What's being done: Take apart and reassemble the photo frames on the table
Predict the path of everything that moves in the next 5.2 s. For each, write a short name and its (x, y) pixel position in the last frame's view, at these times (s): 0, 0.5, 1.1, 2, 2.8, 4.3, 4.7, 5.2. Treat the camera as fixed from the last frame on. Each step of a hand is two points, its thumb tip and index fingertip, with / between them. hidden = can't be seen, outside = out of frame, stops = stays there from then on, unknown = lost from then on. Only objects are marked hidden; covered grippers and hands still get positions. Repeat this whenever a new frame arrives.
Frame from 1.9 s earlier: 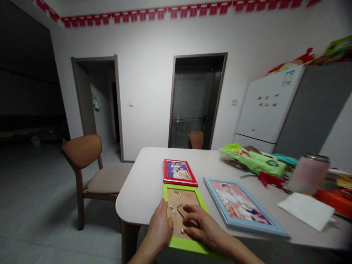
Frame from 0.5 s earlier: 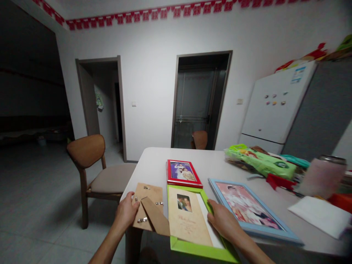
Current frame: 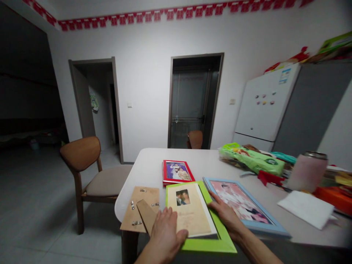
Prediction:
brown backing board with stand: (142, 209) (142, 209) (142, 209) (142, 209) (142, 209) (142, 209) (141, 207) (154, 204)
photo of woman in pale green dress: (188, 210) (185, 197) (166, 212) (165, 207) (201, 211) (191, 213) (192, 210) (193, 205)
left hand: (185, 230)/(181, 217) (200, 222)/(200, 200) (153, 218)/(151, 202) (161, 211)/(165, 208) (188, 228)/(187, 223) (191, 233)/(185, 212) (140, 238)/(142, 211) (154, 227)/(157, 206)
right hand: (207, 204)/(206, 191) (203, 198)/(205, 183) (211, 210)/(205, 202) (183, 209)/(177, 198) (204, 195)/(200, 193) (180, 202)/(174, 194) (165, 206)/(162, 198) (174, 221)/(166, 202)

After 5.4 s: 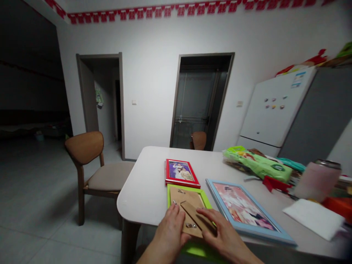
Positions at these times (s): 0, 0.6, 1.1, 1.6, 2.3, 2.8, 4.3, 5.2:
lime green photo frame: (193, 217) (192, 217) (194, 217) (193, 217) (192, 216) (193, 216) (230, 203) (238, 202)
brown backing board with stand: (188, 210) (201, 215) (198, 216) (195, 215) (190, 214) (197, 212) (300, 209) hidden
left hand: (186, 238)/(186, 214) (195, 262)/(187, 224) (193, 259)/(183, 221) (191, 261)/(183, 221) (191, 261)/(184, 223) (190, 260)/(186, 225) (234, 235)/(225, 217) (216, 211)/(209, 197)
right hand: (206, 231)/(196, 212) (208, 221)/(201, 214) (208, 214)/(204, 218) (189, 197)/(187, 197) (183, 190)/(183, 192) (177, 210)/(176, 217) (220, 218)/(204, 211) (248, 195)/(246, 189)

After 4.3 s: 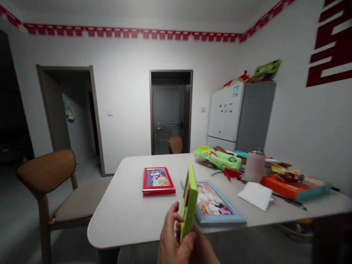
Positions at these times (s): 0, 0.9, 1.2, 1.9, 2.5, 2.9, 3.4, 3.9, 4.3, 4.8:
lime green photo frame: (189, 202) (205, 198) (208, 200) stops
larger red photo frame: (158, 179) (158, 179) (158, 179) (157, 206) (164, 228) stops
purple wedding group photo: (158, 178) (158, 178) (158, 179) (160, 203) hidden hidden hidden hidden hidden hidden
left hand: (190, 231)/(185, 216) (187, 212)/(182, 200) unknown
right hand: (185, 218)/(173, 215) (211, 190)/(210, 184) (162, 194)/(160, 185) (161, 197)/(162, 185) (178, 221)/(173, 213) (180, 220)/(176, 214) (174, 213)/(171, 213) (146, 215)/(146, 217) (157, 203)/(156, 203) (166, 245)/(159, 240)

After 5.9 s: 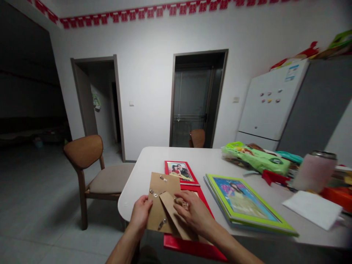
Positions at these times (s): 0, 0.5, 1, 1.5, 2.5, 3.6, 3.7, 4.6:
larger red photo frame: (193, 227) (191, 218) (195, 217) (194, 212) (194, 217) (194, 231) (194, 231) (195, 216)
brown backing board with stand: (167, 204) (145, 207) stops
purple wedding group photo: hidden (188, 216) (192, 214) (181, 192) (165, 211) (187, 202) (197, 204) (191, 212)
left hand: (155, 200)/(155, 201) (135, 201)/(134, 199) (162, 213)/(162, 198) (186, 212)/(188, 194) (148, 221)/(150, 209) (176, 205)/(171, 192) (182, 217)/(173, 198) (191, 260)/(187, 224)
right hand: (179, 205)/(175, 196) (203, 215)/(202, 204) (210, 208)/(207, 193) (204, 200)/(204, 186) (208, 212)/(203, 204) (197, 194)/(191, 187) (203, 195)/(197, 187) (199, 201)/(199, 199)

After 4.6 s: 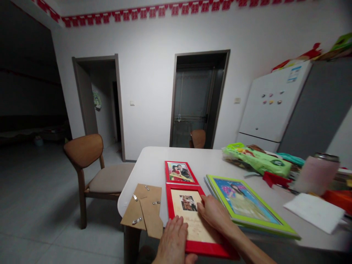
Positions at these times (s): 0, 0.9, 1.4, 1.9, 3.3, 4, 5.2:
larger red photo frame: (195, 218) (196, 220) (192, 216) (193, 215) (191, 214) (191, 217) (198, 194)
brown backing board with stand: (144, 207) (172, 209) (193, 214) (193, 214) (191, 213) hidden hidden
purple wedding group photo: (191, 213) (195, 201) hidden hidden hidden hidden (201, 190)
left hand: (191, 263)/(187, 226) (167, 232)/(168, 208) (192, 239)/(189, 225) (195, 260)/(188, 225) (191, 256)/(182, 221) (187, 259)/(183, 230) (201, 212)/(199, 206)
right hand: (200, 202)/(200, 200) (192, 228)/(181, 204) (212, 234)/(202, 221) (204, 211)/(202, 213) (199, 246)/(188, 230) unknown

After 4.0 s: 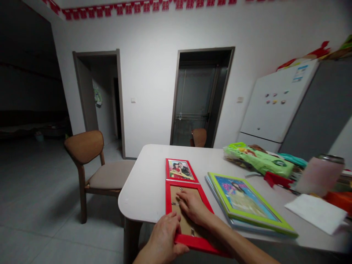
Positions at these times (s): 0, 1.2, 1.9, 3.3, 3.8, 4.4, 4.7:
larger red photo frame: (192, 214) (199, 191) (248, 192) (242, 187) stops
purple wedding group photo: hidden (201, 188) (247, 190) (242, 186) stops
small red frame with couple photo: (180, 170) (180, 170) (180, 170) (182, 171) (181, 194) (177, 191) (180, 199)
left hand: (187, 255)/(183, 227) (204, 210)/(201, 204) (237, 202)/(231, 191) (186, 193)/(180, 181) (201, 224)/(203, 214) (174, 204)/(163, 186) (167, 217)/(159, 199)

